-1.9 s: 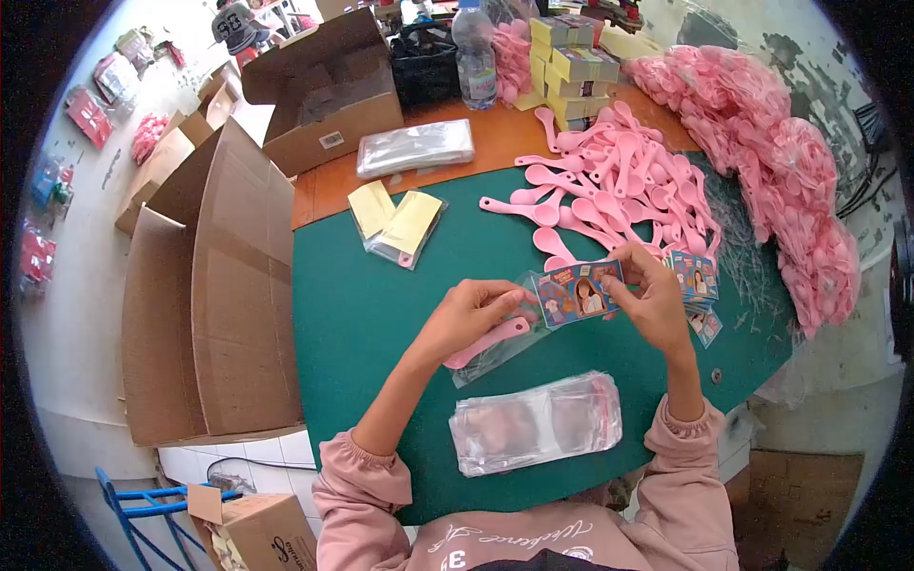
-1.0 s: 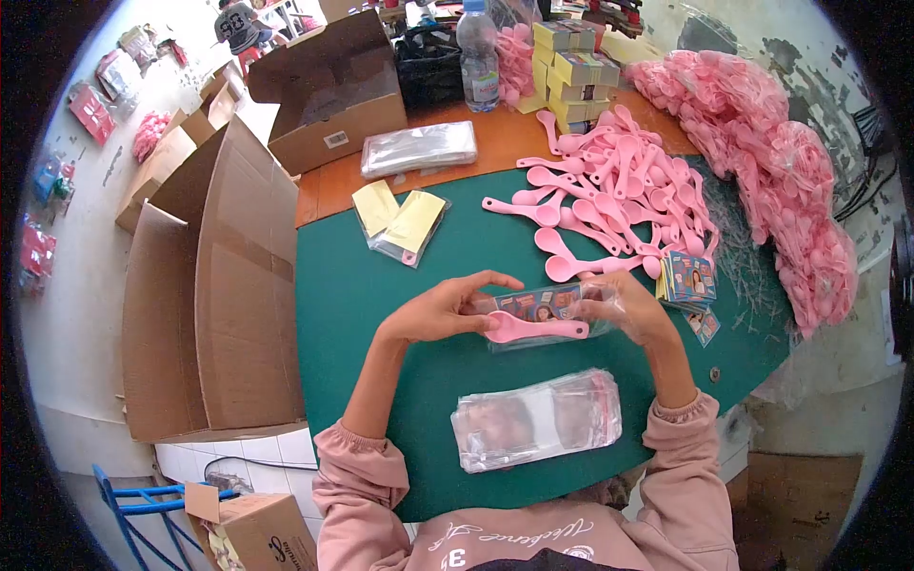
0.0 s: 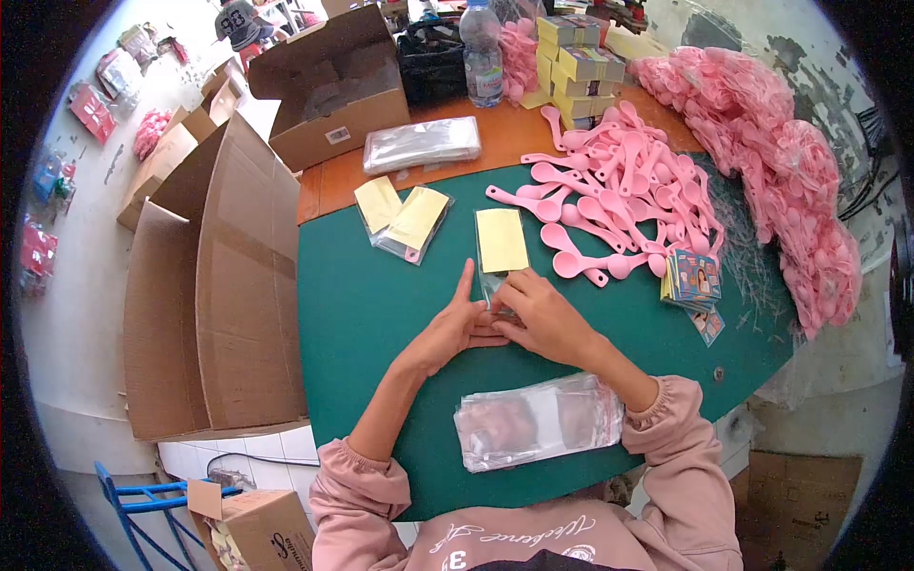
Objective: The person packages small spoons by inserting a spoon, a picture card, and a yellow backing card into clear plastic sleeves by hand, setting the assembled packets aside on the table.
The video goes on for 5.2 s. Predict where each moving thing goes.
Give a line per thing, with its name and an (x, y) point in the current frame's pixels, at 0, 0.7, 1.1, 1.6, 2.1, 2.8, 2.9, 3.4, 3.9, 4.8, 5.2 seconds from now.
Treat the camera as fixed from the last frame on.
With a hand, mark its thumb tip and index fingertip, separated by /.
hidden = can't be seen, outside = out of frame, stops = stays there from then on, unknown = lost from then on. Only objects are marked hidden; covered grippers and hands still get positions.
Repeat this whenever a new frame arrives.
clear plastic sleeve with pink spoon: (503, 260) (502, 269) (505, 265) (503, 260) (502, 259) (443, 242) stops
picture card with yellow back: (501, 240) (498, 246) (501, 244) (502, 254) (501, 252) (445, 234) stops
clear plastic sleeve: hidden hidden hidden hidden hidden hidden hidden (546, 368) (519, 344) (537, 320) (519, 290)
pink plastic spoon: hidden hidden hidden hidden (580, 259) (586, 263) (593, 267) (591, 311) (596, 294) (568, 285) (497, 322)
left hand: (483, 299)/(467, 268) (489, 309)/(511, 313) (480, 313)/(497, 297) (491, 308)/(485, 300) (486, 298)/(481, 291) (571, 399)/(568, 377) (575, 403)/(569, 382) (548, 356)/(545, 345) (536, 307)/(538, 300) (542, 295)/(553, 304) (523, 263)/(543, 278)
right hand: (500, 324)/(502, 311) (683, 204)/(685, 189) (530, 307)/(531, 289) (531, 293)/(538, 286) (532, 288)/(530, 276) (615, 269)/(611, 255) (616, 272)/(616, 258) (625, 333)/(614, 314) (599, 262)/(600, 235) (593, 260)/(596, 247) (591, 271)/(552, 265)

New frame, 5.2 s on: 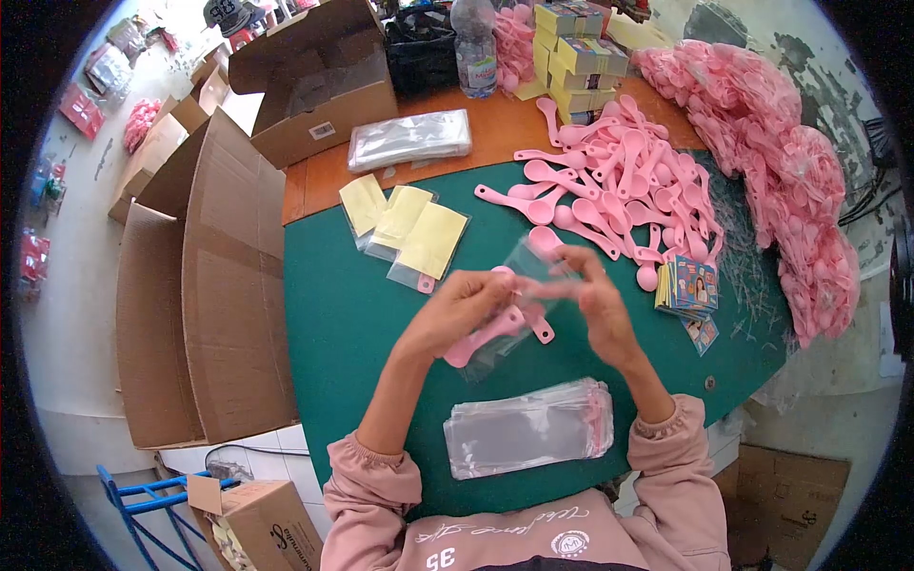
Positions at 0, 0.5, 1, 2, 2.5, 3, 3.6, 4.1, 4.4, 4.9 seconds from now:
clear plastic sleeve: (507, 307) (510, 311) (516, 320) (514, 337) (520, 340) (527, 364) (561, 316) (502, 286) stops
pink plastic spoon: (484, 337) (477, 338) (488, 345) (494, 352) (494, 355) (513, 378) (554, 325) hidden hidden hidden
picture card with yellow back: hidden hidden (695, 283) (594, 293) (591, 314) (545, 357) (547, 307) (501, 268) stops
left hand: (512, 278)/(533, 291) (509, 283)/(528, 294) (529, 294)/(546, 307) (538, 305)/(547, 319) (539, 315)/(541, 328) (564, 349)/(570, 322) (512, 326)/(517, 269) (486, 325)/(465, 287) (483, 330)/(464, 298) (487, 332)/(476, 284)
right hand: (583, 295)/(542, 282) (657, 237)/(666, 212) (719, 285)/(724, 285) (637, 281)/(638, 277) (632, 301)/(627, 290) (569, 353)/(572, 343) (583, 314)/(589, 306) (519, 352)/(515, 330) (500, 365)/(502, 350) (601, 348)/(604, 337)

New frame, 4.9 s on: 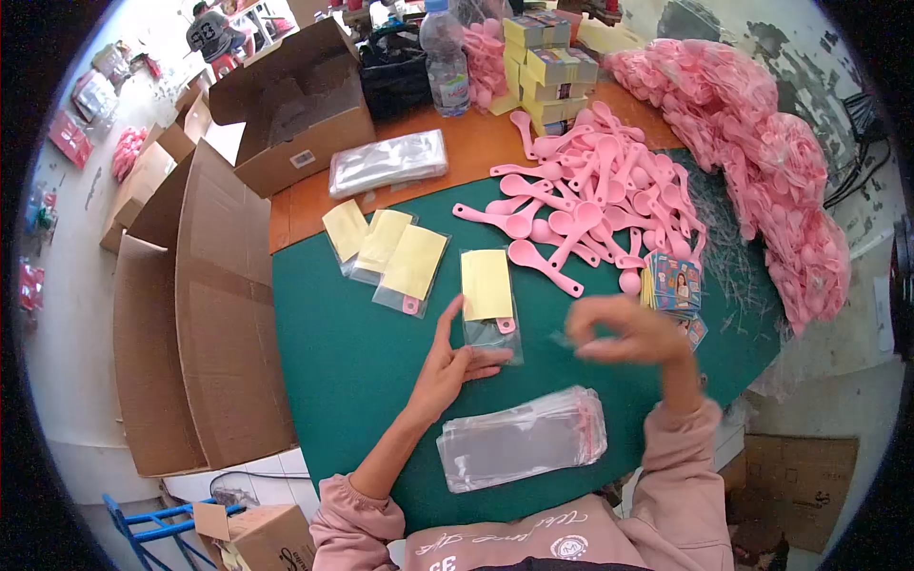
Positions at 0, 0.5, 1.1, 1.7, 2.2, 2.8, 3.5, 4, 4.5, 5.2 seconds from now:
clear plastic sleeve: (490, 305) (492, 308) (492, 299) (492, 298) (433, 271) stops
picture card with yellow back: (486, 284) (485, 287) (491, 292) (490, 291) (434, 264) stops
clear plastic sleeve: hidden hidden hidden hidden hidden (522, 430) (518, 408) (512, 372) (515, 360) (521, 324)
pink plastic spoon: (543, 266) (543, 266) (543, 266) (543, 266) (540, 274) (540, 273) (582, 306) (572, 305) (558, 323) (497, 357)
left hand: (471, 349)/(458, 302) (483, 350)/(504, 349) (489, 348)/(480, 337) (483, 346)/(475, 308) (547, 423)/(547, 401) (547, 419)/(546, 404) (531, 393)/(531, 382) (523, 358)/(517, 346) (527, 345)/(530, 319) (522, 302)/(533, 318)
right hand: (582, 357)/(585, 346) (541, 358)/(531, 314) (521, 328)/(527, 323) (521, 329)/(518, 293) (564, 298)/(568, 278) (568, 290)/(569, 272) (617, 270)/(610, 259) (607, 284)/(602, 275) (596, 291)/(592, 277) (634, 306)/(590, 281)

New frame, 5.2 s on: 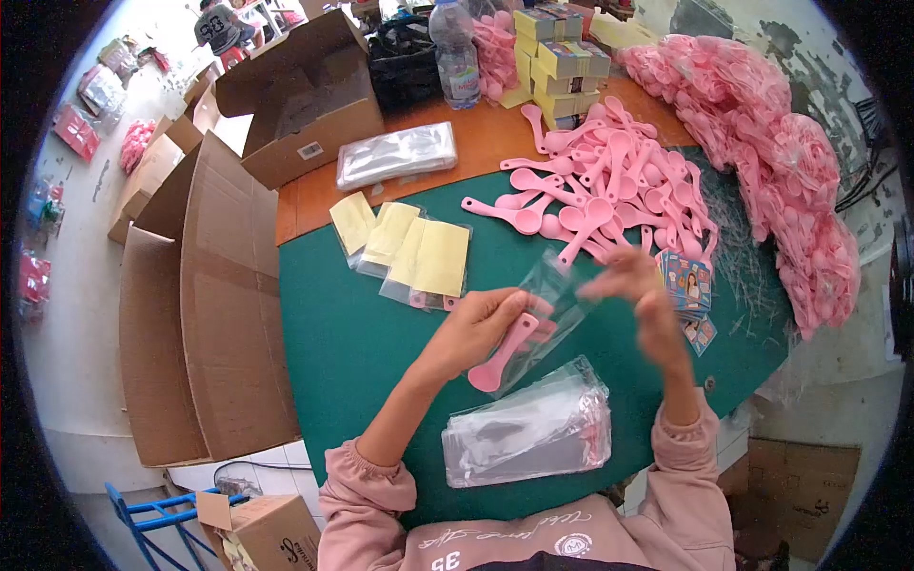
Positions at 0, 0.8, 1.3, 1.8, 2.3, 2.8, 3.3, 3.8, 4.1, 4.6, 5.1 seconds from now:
clear plastic sleeve: (528, 321) (516, 332) (515, 337) (528, 363) (557, 330) (558, 321) (558, 317) (565, 316) (521, 285) (517, 299) (519, 291)
pink plastic spoon: (503, 354) (496, 357) (493, 357) (504, 379) (539, 347) (541, 332) (542, 327) (545, 326) hidden hidden hidden
picture card with yellow back: (688, 281) (587, 311) (585, 312) (549, 355) (549, 325) (558, 313) (563, 310) (552, 304) (516, 266) (512, 277) (516, 269)
left hand: (529, 299)/(541, 315) (529, 310)/(535, 321) (527, 307)/(537, 321) (549, 342)/(554, 318) (498, 351)/(520, 287) (504, 327)/(519, 291) (505, 318)/(510, 299) (513, 316)/(516, 298) (506, 321)/(503, 298) (512, 365)/(489, 287) (499, 352)/(488, 302)
right hand: (643, 307)/(599, 279) (615, 304)/(611, 297) (608, 306)/(612, 303) (579, 353)/(580, 339) (586, 320)/(585, 310) (583, 311)/(591, 310) (578, 315)/(583, 312) (573, 324)/(581, 319) (536, 337)/(530, 300) (525, 351)/(519, 330) (521, 365)/(517, 346)

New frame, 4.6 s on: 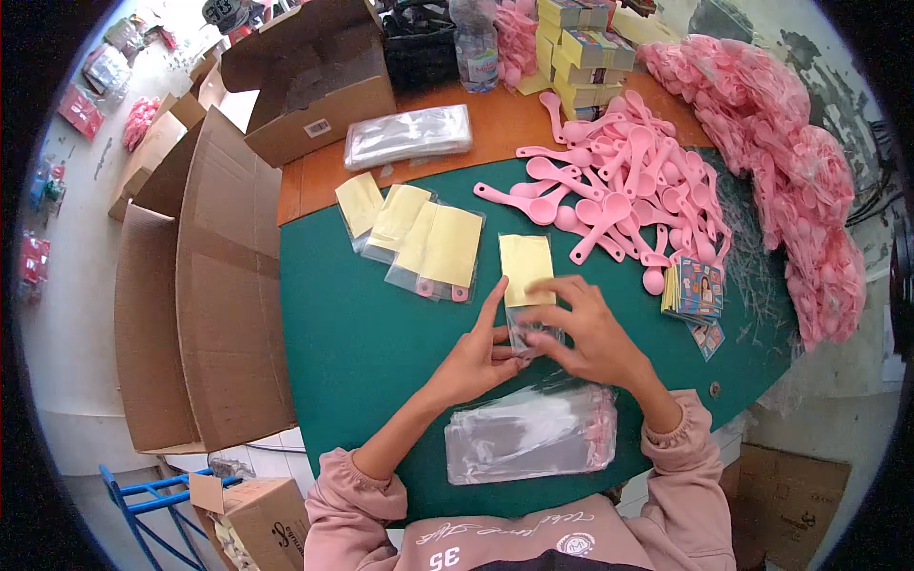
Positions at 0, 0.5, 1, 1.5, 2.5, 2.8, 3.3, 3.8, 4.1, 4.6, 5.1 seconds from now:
clear plastic sleeve: (530, 293) (532, 285) (532, 281) (531, 288) (536, 285) (534, 283) (447, 241) (527, 290) (494, 263) (426, 244) (426, 244)
picture card with yellow back: (527, 270) (530, 262) (532, 261) (530, 264) (534, 276) (533, 275) (450, 226) (519, 291) (488, 265) (421, 248) (421, 248)
pink plastic spoon: (601, 228) (601, 228) (601, 228) (601, 228) (601, 228) (601, 228) (601, 228) (601, 228) (603, 227) (639, 241) (616, 335)
left hand: (521, 361)/(502, 278) (508, 347)/(499, 294) (508, 339)/(498, 288) (514, 332)/(535, 328) (521, 329)/(511, 314) (523, 331)/(513, 318) (443, 290)/(441, 247) (568, 380)/(555, 349) (530, 324)/(519, 279) (564, 379)/(548, 349) (556, 363)/(551, 347)
right hand: (537, 348)/(532, 326) (531, 362)/(529, 343) (525, 362)/(527, 355) (701, 230)/(705, 191) (567, 307)/(576, 305) (564, 307)/(573, 295) (608, 307)/(606, 290) (750, 182)/(746, 179) (599, 247)/(590, 236) (665, 217)/(658, 200) (637, 295)/(633, 286)

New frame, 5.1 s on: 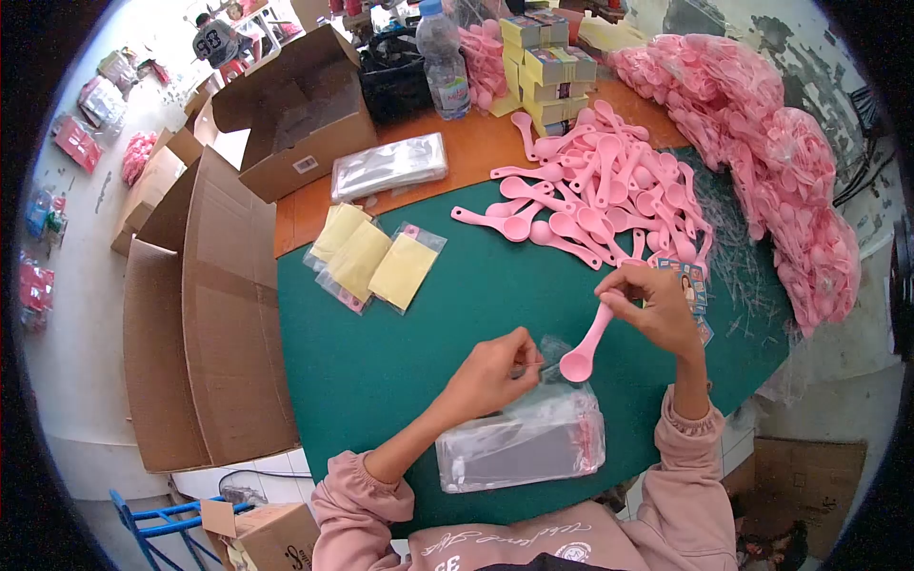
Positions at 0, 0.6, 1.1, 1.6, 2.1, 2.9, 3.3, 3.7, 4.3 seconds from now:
clear plastic sleeve: (526, 378) (518, 362) (526, 365) (514, 344) (519, 329) (508, 339) (520, 377) (546, 328) (503, 301)
pink plastic spoon: (590, 340) (567, 316) (550, 346) (498, 377) (489, 361) (491, 366) (504, 390) (530, 339) hidden
picture card with yellow back: hidden hidden hidden (677, 288) (686, 282) (577, 304) (540, 365) (534, 319) (498, 279)
left hand: (536, 371)/(530, 357) (535, 353)/(530, 327) (542, 342)/(545, 317) (531, 320)/(554, 330) (519, 296)/(543, 309) (528, 312)/(547, 331) (554, 350)/(558, 309) (496, 353)/(514, 286) (487, 342)/(472, 307)
right hand: (606, 299)/(603, 291) (604, 280)/(601, 273) (575, 300)/(581, 288) (590, 347)/(543, 324) (702, 278)/(713, 271) (619, 287)/(619, 280) (551, 352)/(554, 336) (566, 331)/(583, 320) (527, 366)/(519, 339)

